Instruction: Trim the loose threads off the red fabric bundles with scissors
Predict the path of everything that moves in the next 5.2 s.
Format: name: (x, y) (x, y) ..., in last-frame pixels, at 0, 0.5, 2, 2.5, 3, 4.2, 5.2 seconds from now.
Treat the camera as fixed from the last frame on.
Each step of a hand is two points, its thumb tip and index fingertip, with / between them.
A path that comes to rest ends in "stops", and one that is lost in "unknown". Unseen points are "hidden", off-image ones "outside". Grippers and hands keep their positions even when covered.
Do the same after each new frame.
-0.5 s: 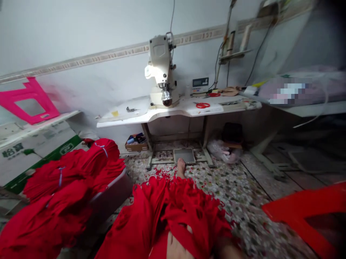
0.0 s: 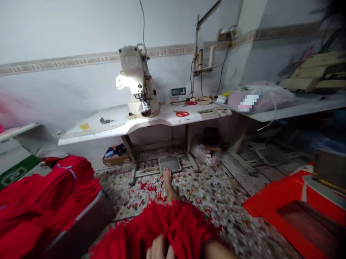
red-handled scissors: (181, 114) (181, 114) (180, 113) (190, 144) (208, 203) (228, 231) outside
tied red fabric bundle with loops: outside outside hidden (141, 210) (133, 254) outside outside

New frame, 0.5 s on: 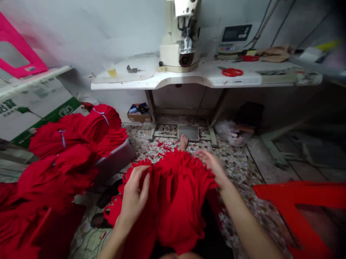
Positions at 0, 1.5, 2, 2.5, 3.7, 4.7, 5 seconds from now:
red-handled scissors: (231, 72) (230, 70) (233, 115) (236, 179) (250, 207) (238, 255) (237, 256)
tied red fabric bundle with loops: (162, 200) hidden (169, 165) (155, 191) (167, 210) (177, 217) (176, 216)
right hand: (204, 145)/(199, 146) (227, 71)/(230, 67) unknown

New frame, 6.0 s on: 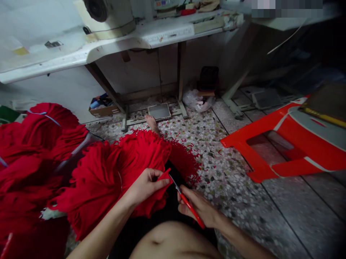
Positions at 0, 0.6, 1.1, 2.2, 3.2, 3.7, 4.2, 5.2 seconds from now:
red-handled scissors: (185, 201) (193, 191) (185, 175) (197, 204) (193, 205) (198, 193) (189, 190) (185, 169)
tied red fabric bundle with loops: (118, 180) (119, 181) (117, 183) (118, 182) (119, 185) (121, 182) (116, 184) (115, 173)
left hand: (173, 181)/(169, 188) (173, 231)/(170, 230) (156, 173)/(155, 174) (172, 177)/(168, 181) (179, 187)/(176, 192) outside/(156, 257) (154, 159)/(155, 156) (172, 188)/(166, 193)
right hand: (177, 206)/(181, 203) (181, 191)/(188, 194) (171, 177)/(179, 178) (187, 203)/(188, 206) (181, 208)/(187, 208) (186, 194)/(195, 199) (176, 192)/(185, 195) (171, 168)/(178, 171)

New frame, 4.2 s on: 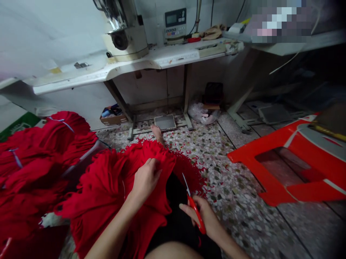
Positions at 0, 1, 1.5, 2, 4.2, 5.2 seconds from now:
red-handled scissors: (194, 206) (190, 182) (194, 196) (197, 210) hidden (195, 206)
tied red fabric bundle with loops: (121, 193) (122, 180) (121, 177) (120, 174) (124, 192) (122, 191)
left hand: (159, 170)/(160, 166) (176, 201)/(169, 207) unknown
right hand: (181, 207)/(190, 211) (176, 180)/(183, 184) unknown

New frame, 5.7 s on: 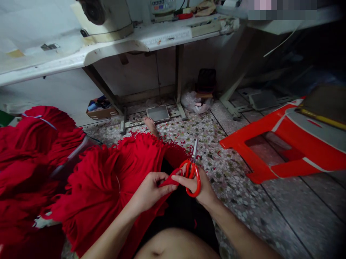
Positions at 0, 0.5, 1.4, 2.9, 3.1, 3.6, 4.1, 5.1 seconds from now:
red-handled scissors: (191, 173) (194, 201) (192, 204) (188, 190) (187, 187) (181, 176) (185, 197) hidden
tied red fabric bundle with loops: (116, 189) (117, 187) (118, 187) (114, 193) (111, 194) (111, 192) (113, 189) (113, 189)
left hand: (179, 186)/(173, 189) (173, 174)/(170, 178) (178, 184)/(176, 188) (146, 157)/(145, 157) (149, 163)/(149, 161) (166, 198)/(159, 201) (166, 176)/(166, 177) (173, 182)/(168, 189)
right hand: (173, 177)/(183, 176) (187, 199)/(187, 204) (181, 206)/(187, 209) (175, 189)/(184, 194) (174, 189)/(183, 189) (164, 178)/(173, 179) (176, 200)/(180, 199) unknown

